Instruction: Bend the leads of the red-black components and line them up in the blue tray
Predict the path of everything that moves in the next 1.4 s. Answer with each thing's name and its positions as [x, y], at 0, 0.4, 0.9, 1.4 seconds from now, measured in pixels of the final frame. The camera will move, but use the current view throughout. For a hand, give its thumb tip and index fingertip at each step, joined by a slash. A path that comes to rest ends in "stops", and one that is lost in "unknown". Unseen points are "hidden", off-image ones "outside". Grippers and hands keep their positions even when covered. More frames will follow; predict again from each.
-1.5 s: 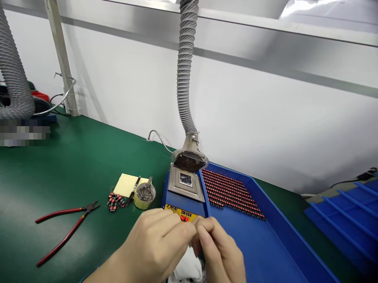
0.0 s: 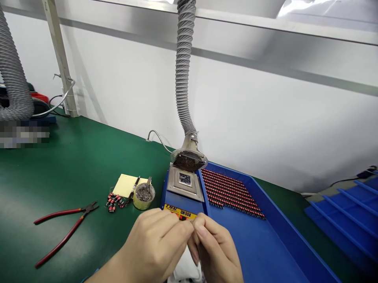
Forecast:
pair of red-black components: hidden hidden [169, 234] [171, 211]
left hand: [184, 228]/[191, 240] [186, 224]/[191, 237] [188, 228]/[189, 243] [185, 220]/[187, 197]
right hand: [199, 221]/[194, 250] [196, 226]/[189, 233] [192, 233]/[191, 234] [193, 219]/[191, 222]

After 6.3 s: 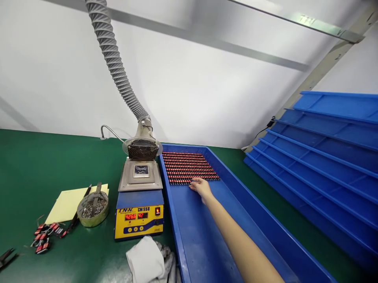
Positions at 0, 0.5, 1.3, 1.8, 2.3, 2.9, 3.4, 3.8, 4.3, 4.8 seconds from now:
pair of red-black components: hidden hidden hidden hidden [95, 247] [69, 255] [78, 253] [89, 271] [76, 269] [85, 260]

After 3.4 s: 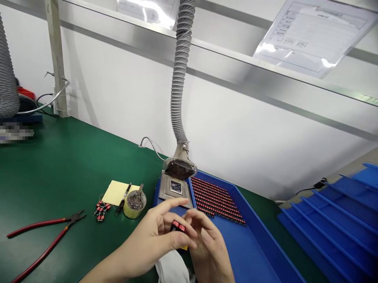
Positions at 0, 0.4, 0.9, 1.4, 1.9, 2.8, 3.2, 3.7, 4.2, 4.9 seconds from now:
pair of red-black components: [179, 227] [179, 242] [175, 236] [175, 234] [167, 229] [161, 230] hidden hidden hidden [165, 241]
left hand: [196, 237]/[191, 202] [193, 271]/[192, 209] [188, 257]/[188, 207] [188, 249]/[189, 213] [182, 228]/[184, 231] [180, 225]/[182, 237] [179, 230]/[185, 243] [178, 231]/[184, 243] [178, 232]/[184, 245] [181, 232]/[186, 244]
right hand: [201, 228]/[192, 214] [205, 221]/[199, 237] [185, 228]/[178, 230] [185, 224]/[182, 237] [189, 226]/[182, 234] [188, 237]/[188, 230] [190, 227]/[185, 244] [190, 227]/[183, 243] [191, 229]/[187, 252] [191, 239]/[191, 233]

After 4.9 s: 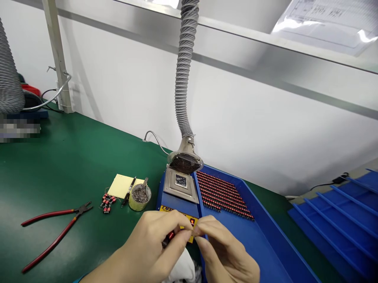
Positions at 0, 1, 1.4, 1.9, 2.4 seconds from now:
pair of red-black components: [169, 237] [169, 242] [169, 239] [169, 235] [181, 216]
left hand: [187, 228]/[192, 241] [186, 228]/[192, 243] [183, 232]/[190, 246] [191, 234]/[190, 250] [191, 228]/[188, 193]
right hand: [197, 235]/[197, 230] [206, 233]/[196, 246] [198, 226]/[194, 250] [205, 231]/[201, 241] [190, 219]/[184, 207]

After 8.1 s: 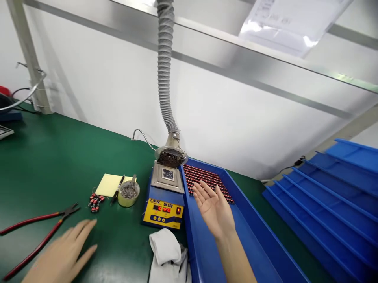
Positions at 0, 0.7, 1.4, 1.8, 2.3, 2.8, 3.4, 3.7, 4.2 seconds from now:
pair of red-black components: hidden hidden [122, 199] [169, 201] [156, 199] [152, 202] [164, 213] [163, 218] [160, 216]
left hand: [92, 245]/[95, 224] [90, 210]/[94, 209] [123, 206]/[129, 190] [170, 209]/[179, 189] [152, 181]/[152, 174] [142, 175]/[143, 180] [170, 218]/[171, 188] [169, 229]/[173, 193] [167, 227]/[171, 192]
right hand: [214, 184]/[201, 181] [199, 190]/[196, 190] [202, 196]/[197, 208] [174, 201]/[177, 204] [159, 197]/[161, 192] [156, 201]/[159, 197] [177, 205]/[168, 199] [182, 195]/[178, 205] [169, 207]/[166, 214]

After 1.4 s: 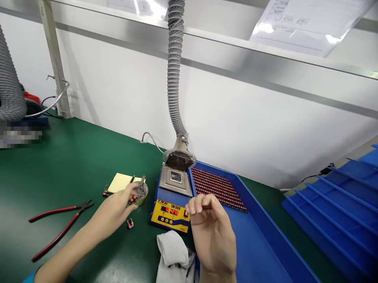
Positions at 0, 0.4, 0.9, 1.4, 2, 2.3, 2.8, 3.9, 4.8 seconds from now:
pair of red-black components: [133, 197] [178, 200] [166, 197] [162, 200] [174, 211] [172, 215] [169, 213] [155, 205] [156, 211]
left hand: [134, 203]/[140, 189] [179, 208]/[188, 189] [162, 180]/[163, 174] [154, 174]/[154, 179] [180, 215]/[180, 188] [178, 227]/[182, 193] [176, 224]/[181, 192] [170, 200]/[170, 211] [169, 205]/[172, 215]
right hand: [211, 197]/[205, 208] [183, 201]/[186, 204] [168, 195]/[171, 192] [166, 199]/[169, 196] [186, 204]/[177, 198] [191, 195]/[187, 204] [179, 205]/[175, 212] [172, 205]/[171, 213] [178, 210]/[175, 203]

